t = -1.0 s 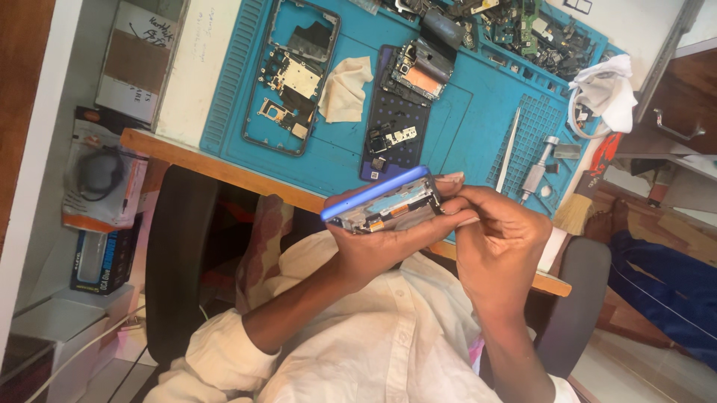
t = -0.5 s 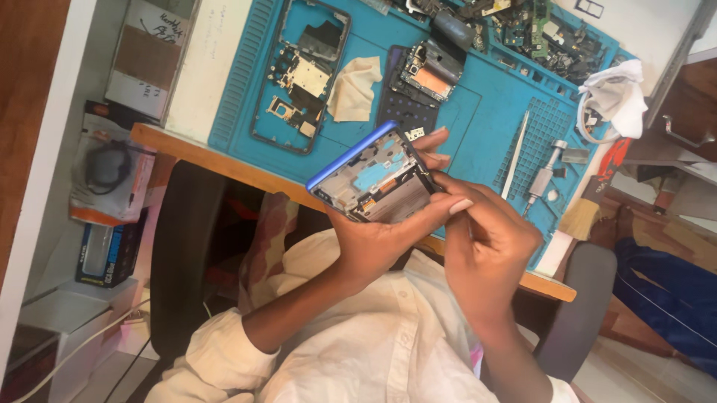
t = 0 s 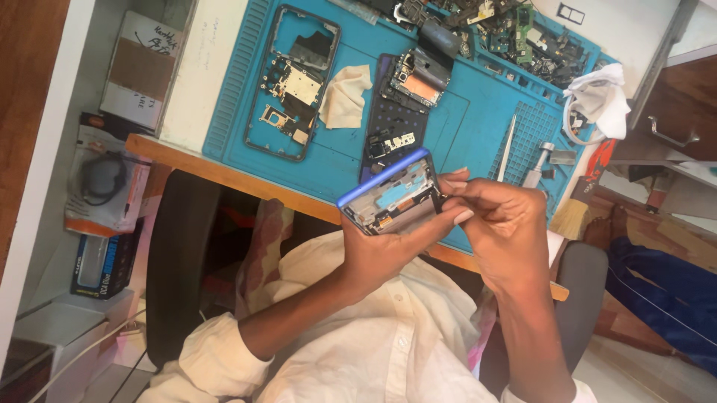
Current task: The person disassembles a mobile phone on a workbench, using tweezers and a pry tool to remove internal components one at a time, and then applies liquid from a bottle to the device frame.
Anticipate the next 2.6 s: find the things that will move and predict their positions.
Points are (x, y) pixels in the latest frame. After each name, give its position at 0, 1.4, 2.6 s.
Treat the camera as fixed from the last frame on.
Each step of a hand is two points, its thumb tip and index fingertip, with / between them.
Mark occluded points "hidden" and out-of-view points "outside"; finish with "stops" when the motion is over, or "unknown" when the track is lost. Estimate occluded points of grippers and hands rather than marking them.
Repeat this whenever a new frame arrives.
opened blue phone with battery: (391, 197) (390, 200) (393, 174)
left hand: (458, 217)/(451, 181) (448, 227)/(436, 180) (445, 198)/(433, 160)
right hand: (454, 204)/(449, 188) (572, 130)/(577, 99) (534, 120)/(531, 123)

